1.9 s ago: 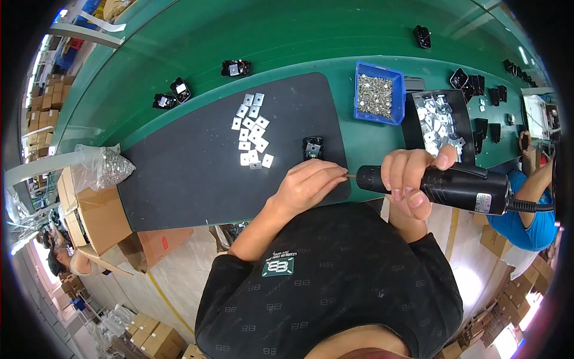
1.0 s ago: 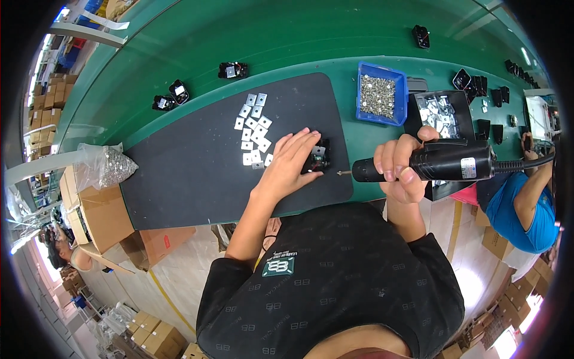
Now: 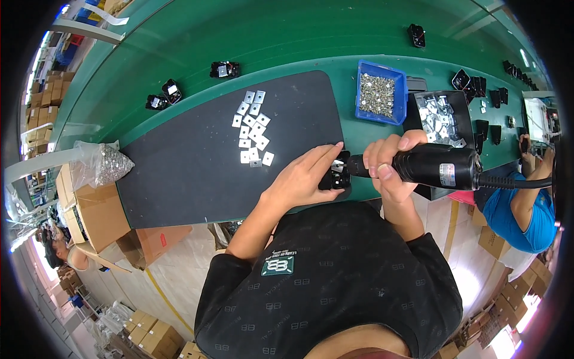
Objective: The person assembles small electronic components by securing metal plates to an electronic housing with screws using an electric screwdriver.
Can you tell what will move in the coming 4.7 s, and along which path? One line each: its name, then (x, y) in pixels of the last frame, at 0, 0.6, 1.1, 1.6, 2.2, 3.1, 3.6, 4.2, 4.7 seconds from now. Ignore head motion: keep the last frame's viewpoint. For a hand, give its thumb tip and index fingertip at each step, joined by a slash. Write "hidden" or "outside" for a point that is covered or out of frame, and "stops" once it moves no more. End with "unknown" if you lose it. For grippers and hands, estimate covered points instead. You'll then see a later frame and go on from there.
black electric screwdriver: (418, 164) (422, 174) (444, 181) (428, 135) (425, 109) (413, 106) stops
black plastic electronic housing: (335, 171) (335, 177) (341, 159) (274, 51) (255, 49) stops
left hand: (338, 189)/(341, 144) (338, 195)/(344, 151) (338, 181)/(345, 140) (271, 68)/(259, 40) (257, 143)/(247, 124) (266, 146)/(260, 140) (324, 176)/(320, 181) (391, 245)/(366, 191) (392, 230)/(361, 181)
right hand: (376, 166)/(405, 140) (379, 182)/(409, 159) (409, 197)/(445, 144) (391, 133)/(407, 114) (399, 118)/(423, 100) (508, 138)/(489, 144) (503, 215)/(480, 207) (471, 205)/(444, 204) (463, 196)/(437, 197)

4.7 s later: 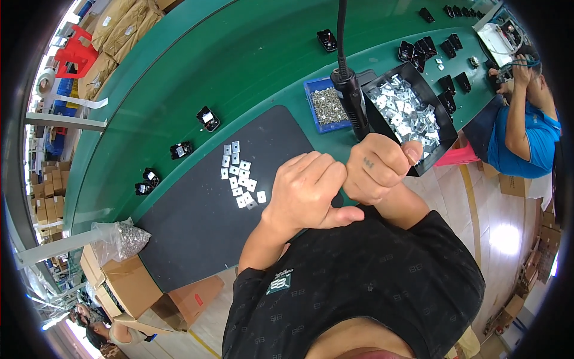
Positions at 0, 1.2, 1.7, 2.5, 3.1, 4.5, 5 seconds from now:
black plastic electronic housing: (326, 40) (326, 40) (326, 40) (235, 151) (325, 250) (308, 208) (313, 196)
small square metal plate: hidden hidden hidden hidden (252, 187) (309, 201) (312, 191)
left hand: (370, 219)/(329, 188) (273, 259)/(324, 241) (249, 48)/(258, 66) (247, 155)/(229, 135) (336, 250)/(327, 232) (321, 218)/(304, 187) (327, 213)/(306, 176)
right hand: (423, 159)/(405, 172) (430, 201)/(413, 198) (324, 191)/(333, 192) (284, 195)/(283, 189) (258, 193)/(250, 189) (318, 204)/(319, 200) (318, 191)/(312, 175)

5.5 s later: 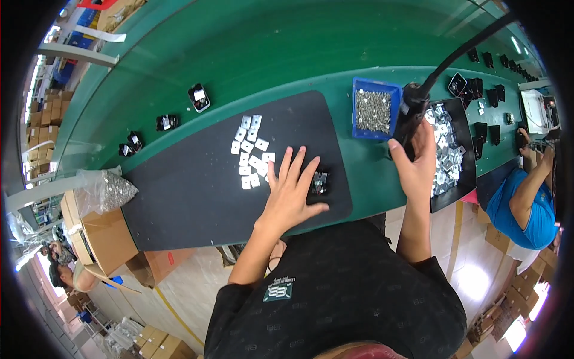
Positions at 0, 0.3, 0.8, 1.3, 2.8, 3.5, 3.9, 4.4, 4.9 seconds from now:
black electric screwdriver: (408, 118) (410, 138) (414, 163) (405, 139) (426, 234) (430, 215) (412, 207) (406, 204) (405, 201)
black plastic electronic housing: (318, 183) (318, 183) (318, 183) (318, 183) (318, 183) (318, 183) (323, 184) (343, 196) (342, 199)
small square metal plate: (319, 179) (319, 179) (319, 179) (319, 179) (319, 179) (319, 179) (324, 179) (343, 189) (342, 192)
small silver screw: hidden hidden hidden hidden (352, 198) (350, 194) (339, 189) hidden hidden
left hand: (323, 206)/(315, 160) (351, 152)/(351, 140) (364, 119)/(361, 121) (361, 142)/(370, 136) (349, 193)/(361, 197) (327, 211)/(317, 163) (323, 200)/(325, 158) (340, 215)/(344, 169) (343, 217)/(346, 172)
right hand: (393, 141)/(419, 114) (379, 144)/(394, 121) (385, 170)/(400, 146) (381, 152)/(390, 131) (425, 269)/(476, 230) (430, 240)/(462, 201) (407, 225)/(437, 184) (389, 213)/(419, 178) (383, 207)/(412, 182)

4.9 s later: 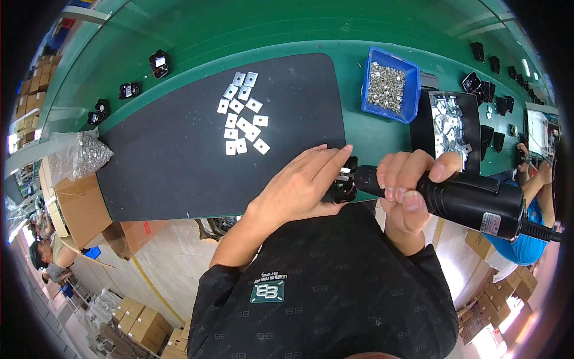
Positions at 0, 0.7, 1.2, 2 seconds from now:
black electric screwdriver: (441, 195) (478, 230) (421, 157) (425, 133)
black plastic electronic housing: (343, 180) (334, 131) (286, 31) (544, 239)
small square metal plate: (344, 171) (336, 123) (287, 27) (545, 238)
left hand: (342, 200)/(353, 148) (329, 147)/(340, 105) (290, 44)/(287, 4) outside
right hand: (404, 197)/(439, 172) (465, 256)/(509, 209) (394, 147)/(411, 131) (400, 139)/(414, 121)

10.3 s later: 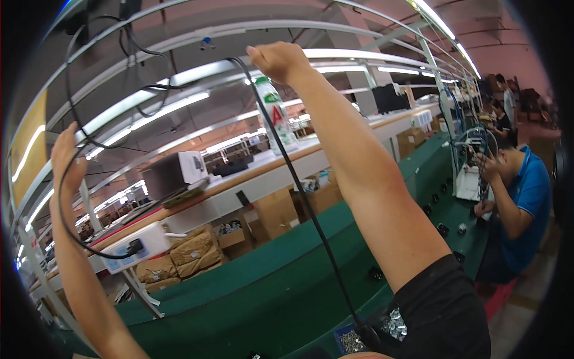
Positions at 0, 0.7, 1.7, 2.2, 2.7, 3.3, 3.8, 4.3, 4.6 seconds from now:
left hand: (74, 155)/(72, 124) (61, 163)/(66, 122) (68, 156)/(68, 148) (56, 158)/(64, 134) unknown
right hand: (250, 51)/(259, 61) (255, 34)/(268, 28) (297, 6)/outside outside (463, 280)/(460, 269) outside outside outside outside

